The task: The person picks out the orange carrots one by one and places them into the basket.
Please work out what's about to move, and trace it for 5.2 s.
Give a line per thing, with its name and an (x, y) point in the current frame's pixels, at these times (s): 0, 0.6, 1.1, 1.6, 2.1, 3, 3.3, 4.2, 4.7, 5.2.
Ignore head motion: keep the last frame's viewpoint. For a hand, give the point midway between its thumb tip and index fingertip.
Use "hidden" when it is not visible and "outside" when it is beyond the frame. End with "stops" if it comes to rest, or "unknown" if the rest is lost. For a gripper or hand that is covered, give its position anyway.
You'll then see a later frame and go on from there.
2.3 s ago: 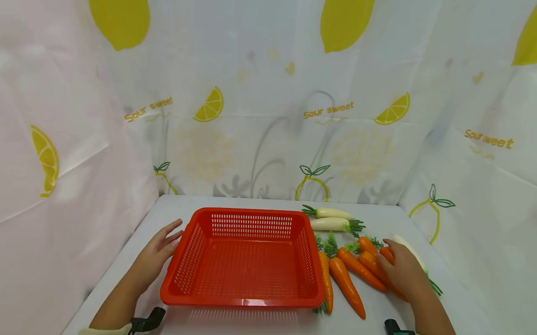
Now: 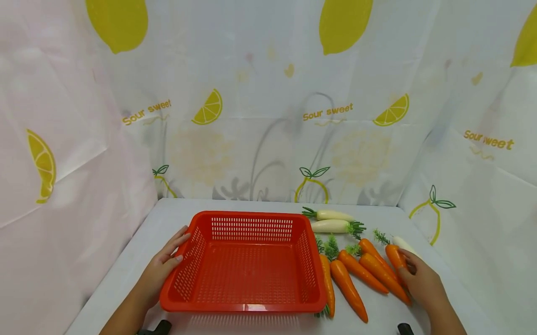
orange carrot with green top: (399, 265) (393, 260) (371, 255) (346, 252) (331, 251) (313, 244) (303, 239) (276, 235) (260, 237) (253, 236)
right hand: (394, 259) (388, 250) (366, 246) (340, 242) (325, 241) (306, 233) (297, 229) (268, 225) (250, 225) (241, 226)

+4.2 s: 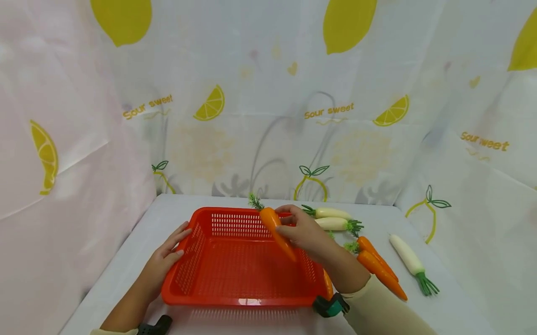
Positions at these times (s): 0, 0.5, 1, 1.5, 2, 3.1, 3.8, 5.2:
orange carrot with green top: (278, 232) (262, 234) (254, 233) (247, 235) (237, 240) (223, 253) (222, 261) (215, 266)
right hand: (270, 221) (251, 222) (243, 222) (237, 225) (226, 229) (210, 242) (210, 251) (220, 233)

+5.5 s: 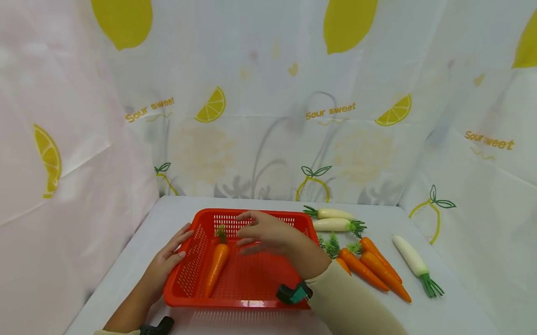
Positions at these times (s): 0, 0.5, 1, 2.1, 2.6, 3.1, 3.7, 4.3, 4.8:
right hand: (231, 226) (258, 229) (294, 231) (343, 241) (361, 245) (375, 251) (378, 253) stops

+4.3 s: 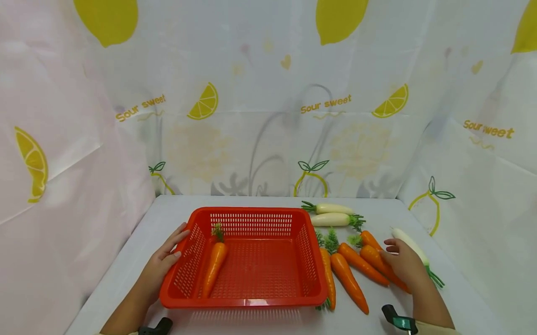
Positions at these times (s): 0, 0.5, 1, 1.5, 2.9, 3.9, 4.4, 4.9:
orange carrot with green top: (377, 248) (377, 248) (377, 248) (378, 250) (379, 246) (352, 240) (341, 236) (329, 232)
right hand: (377, 248) (378, 251) (376, 252) (376, 254) (376, 240) (350, 235) (340, 228) (328, 224)

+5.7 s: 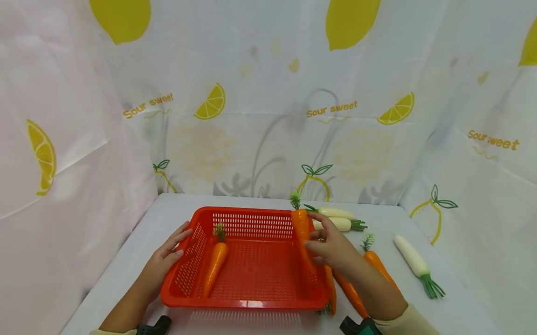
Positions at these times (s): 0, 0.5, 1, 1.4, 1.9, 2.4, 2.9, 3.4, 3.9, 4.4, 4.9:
orange carrot with green top: (304, 238) (291, 237) (278, 238) (269, 240) (258, 241) (251, 242) (243, 247) (236, 251) (236, 257) (236, 257) (232, 261)
right hand: (301, 228) (287, 225) (273, 226) (263, 228) (250, 229) (243, 233) (234, 238) (227, 242) (225, 248) stops

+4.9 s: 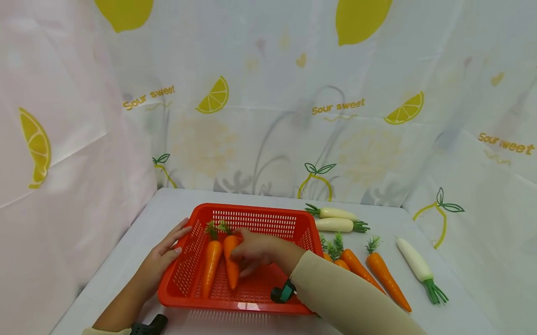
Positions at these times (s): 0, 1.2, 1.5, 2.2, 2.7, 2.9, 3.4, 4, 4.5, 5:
right hand: (224, 248) (229, 238) (235, 223) (279, 220) (313, 228) (321, 231) (333, 239) (346, 246) (349, 252) (363, 253)

